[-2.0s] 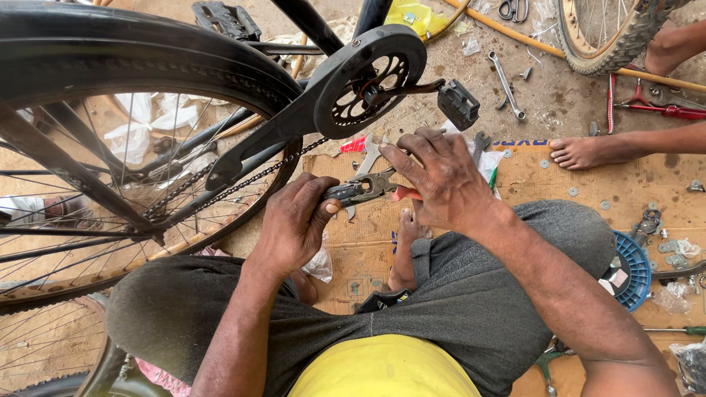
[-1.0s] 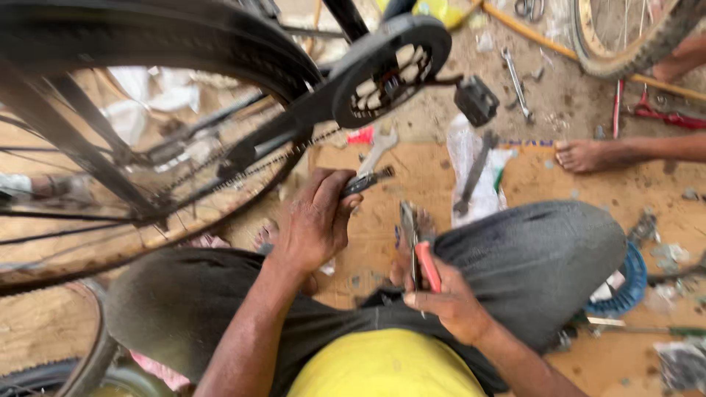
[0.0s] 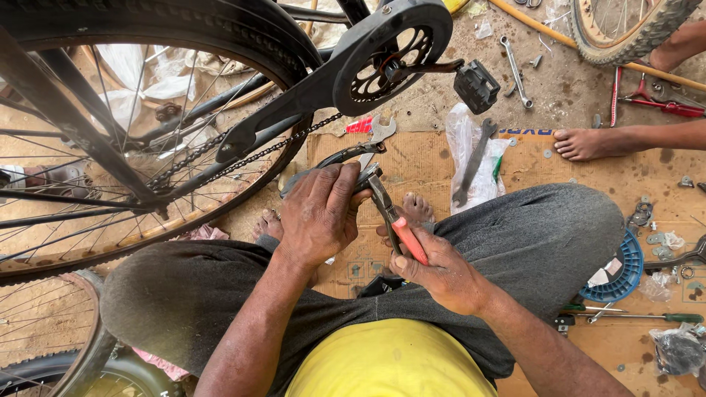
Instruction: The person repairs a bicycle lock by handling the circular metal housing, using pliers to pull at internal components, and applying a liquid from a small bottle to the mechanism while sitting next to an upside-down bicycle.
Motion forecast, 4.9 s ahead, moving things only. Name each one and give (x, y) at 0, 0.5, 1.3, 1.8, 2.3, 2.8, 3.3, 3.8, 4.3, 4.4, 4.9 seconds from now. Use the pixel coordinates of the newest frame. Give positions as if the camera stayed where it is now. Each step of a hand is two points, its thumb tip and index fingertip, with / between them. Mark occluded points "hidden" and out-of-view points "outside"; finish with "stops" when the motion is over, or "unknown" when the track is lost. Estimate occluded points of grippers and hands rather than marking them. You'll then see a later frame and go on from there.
black ring-shaped bicycle lock: (342, 168) (344, 168) (365, 189) (376, 209) (379, 206) (384, 207) (410, 213) (389, 201) (369, 192) (369, 190) (362, 189)
red-handled pliers: (398, 223) (401, 223) (413, 242) (453, 190) (431, 198) (432, 201) (468, 211) (514, 223) (430, 249) (418, 251) (416, 237)
left hand: (368, 192)/(355, 163) (368, 194)/(358, 164) (364, 197)/(359, 178) (369, 194)/(368, 175) (375, 199)/(370, 181) (379, 207)/(376, 189) (401, 235)/(407, 210) (375, 222)/(368, 197) (360, 216)/(351, 190) (358, 215)/(351, 190) (358, 221)/(354, 190)
right hand: (394, 260)/(387, 220) (397, 258)/(394, 213) (419, 296)/(395, 265) (482, 219)/(464, 148) (449, 213)/(429, 165) (453, 209)/(429, 177) (475, 221)/(457, 177) (485, 271)/(480, 209) (428, 302)/(415, 268) (419, 299)/(407, 246) (412, 281)/(406, 213)

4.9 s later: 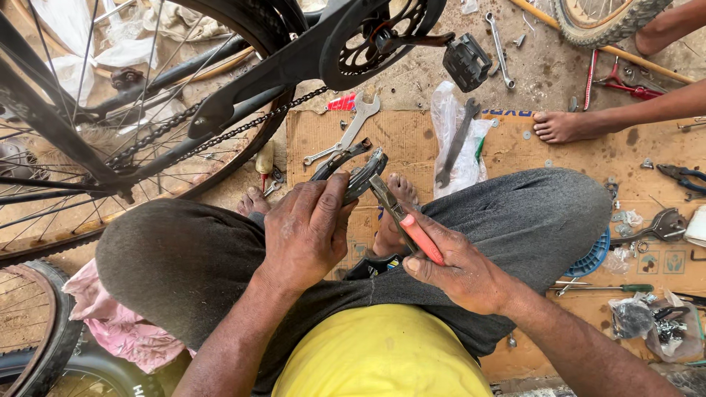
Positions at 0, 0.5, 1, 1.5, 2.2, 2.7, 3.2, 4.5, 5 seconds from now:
black ring-shaped bicycle lock: (351, 171) (350, 172) (360, 195) (361, 199) (361, 184) (382, 130) (381, 120) (413, 106) (408, 119)
red-handled pliers: (405, 221) (402, 223) (404, 241) (415, 225) (662, 98) (432, 176) (419, 82) (452, 131) (445, 99)
left hand: (346, 205)/(342, 172) (341, 206)/(343, 172) (339, 231)/(351, 196) (353, 211)/(346, 191) (333, 149)/(344, 166) (373, 104)/(372, 114) (374, 103)/(370, 106) (413, 96)/(406, 89) (411, 103)/(397, 105)
right hand: (401, 266)/(395, 196) (404, 269)/(393, 201) (400, 285)/(396, 272) (415, 268)/(401, 241) (608, 144)/(605, 98) (424, 190)/(425, 169) (418, 104)/(426, 87) (452, 138)/(455, 132) (442, 115)/(448, 100)

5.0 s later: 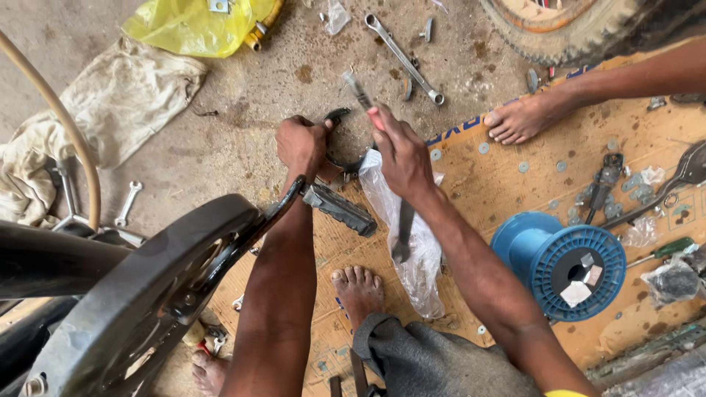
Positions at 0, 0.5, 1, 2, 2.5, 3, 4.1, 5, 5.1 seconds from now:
black ring-shaped bicycle lock: (336, 146) (339, 149) (337, 157) outside outside outside outside outside outside
red-handled pliers: (368, 108) (370, 125) (406, 131) (389, 229) stops
left hand: (329, 124)/(314, 133) (328, 126)/(313, 135) (331, 157)/(327, 143) outside outside outside outside outside outside
right hand: (375, 137)/(373, 110) (372, 136)/(372, 121) (406, 149)/(406, 140) outside/(279, 390) outside/(214, 364) outside outside outside outside/(237, 380)

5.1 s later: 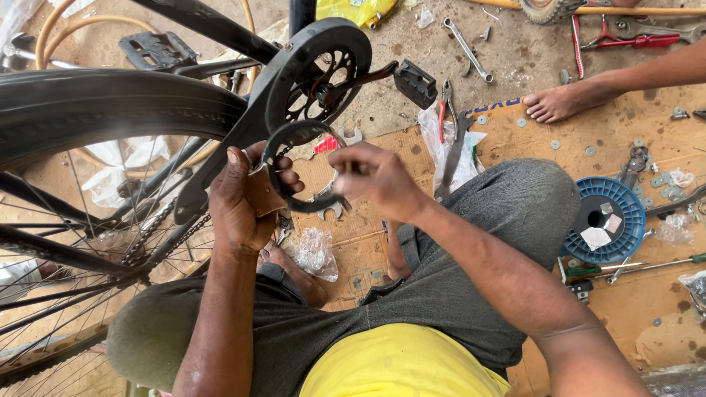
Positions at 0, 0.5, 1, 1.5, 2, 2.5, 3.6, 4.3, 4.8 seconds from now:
black ring-shaped bicycle lock: (298, 169) (338, 176) (331, 177) (332, 152) (330, 173) (312, 158) (268, 169) (284, 175) (322, 183)
red-handled pliers: (447, 109) (447, 109) (447, 109) (453, 90) (445, 118) (538, 154) hidden (350, 164) hidden
left hand: (230, 152)/(267, 149) (328, 192)/(332, 177) (282, 155)/(299, 189) (267, 148)/(312, 145) (251, 152)/(295, 160) (232, 155)/(282, 151) (206, 191)/(248, 173) (214, 181)/(253, 179) (273, 174)/(281, 163)
right hand: (342, 189)/(335, 169) (366, 151)/(355, 130) (446, 127)/(468, 114) (446, 125)/(465, 106) (444, 121)/(441, 126) (524, 191)/(526, 175) (392, 187)/(380, 157) (369, 166)/(381, 143) (342, 176)/(333, 148)

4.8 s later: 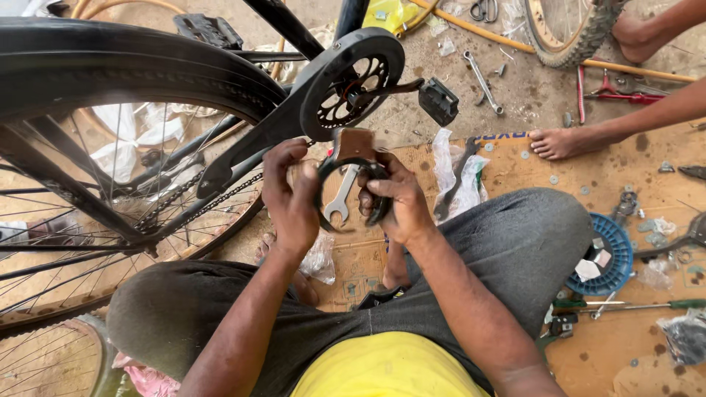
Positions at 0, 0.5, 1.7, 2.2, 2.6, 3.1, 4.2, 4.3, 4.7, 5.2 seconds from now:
black ring-shaped bicycle lock: (352, 185) (365, 179) (371, 161) (367, 164) (374, 176) (325, 150) (328, 164) (330, 165) (330, 179) (326, 184)
left hand: (312, 167)/(318, 159) (309, 149)/(328, 160) (366, 157)/(351, 157) (360, 182)/(352, 175) (306, 172)/(336, 156) (287, 154)/(300, 133) (280, 175)/(295, 148) (294, 180)/(299, 151) (278, 175)/(305, 169) (269, 174)/(304, 166)
right hand: (371, 181)/(363, 154) (406, 154)/(394, 168) (388, 145)/(371, 163) (404, 143)/(372, 146) (420, 146)/(384, 156) (382, 171)/(374, 168) (321, 231)/(374, 154) (319, 235)/(361, 160) (349, 225)/(343, 187) (363, 217)/(356, 171)

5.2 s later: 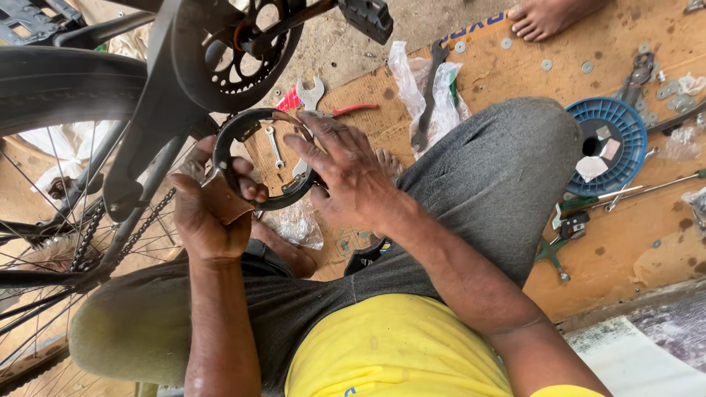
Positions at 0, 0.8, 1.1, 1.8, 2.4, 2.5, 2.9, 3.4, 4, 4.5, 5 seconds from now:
black ring-shaped bicycle lock: (259, 162) (254, 152) (226, 148) (250, 157) (248, 164) (248, 162) (241, 163) (233, 150) (179, 168) (185, 151) (295, 153)
small green bottle: (455, 88) (455, 88) (455, 88) (455, 88) (455, 88) (455, 88) (455, 88) (455, 88) (455, 88) (441, 105) (466, 100)
left hand: (176, 175)/(224, 149) (178, 173)/(224, 175) (163, 185)/(190, 163) (195, 175)/(199, 143) (163, 161)/(197, 142) (164, 159)/(199, 143) (164, 174)/(188, 161) (176, 179)/(181, 169) (159, 184)/(169, 175) (158, 203)/(177, 187) (222, 159)/(258, 136)
right hand: (321, 184)/(290, 137) (301, 197)/(308, 183) (287, 198)/(302, 151) (302, 183)/(299, 112) (290, 195)/(299, 117) (292, 196)/(302, 115) (299, 189)/(293, 110) (280, 189)/(289, 183) (492, 193)/(491, 185) (442, 115)/(447, 111) (458, 110)/(470, 100)

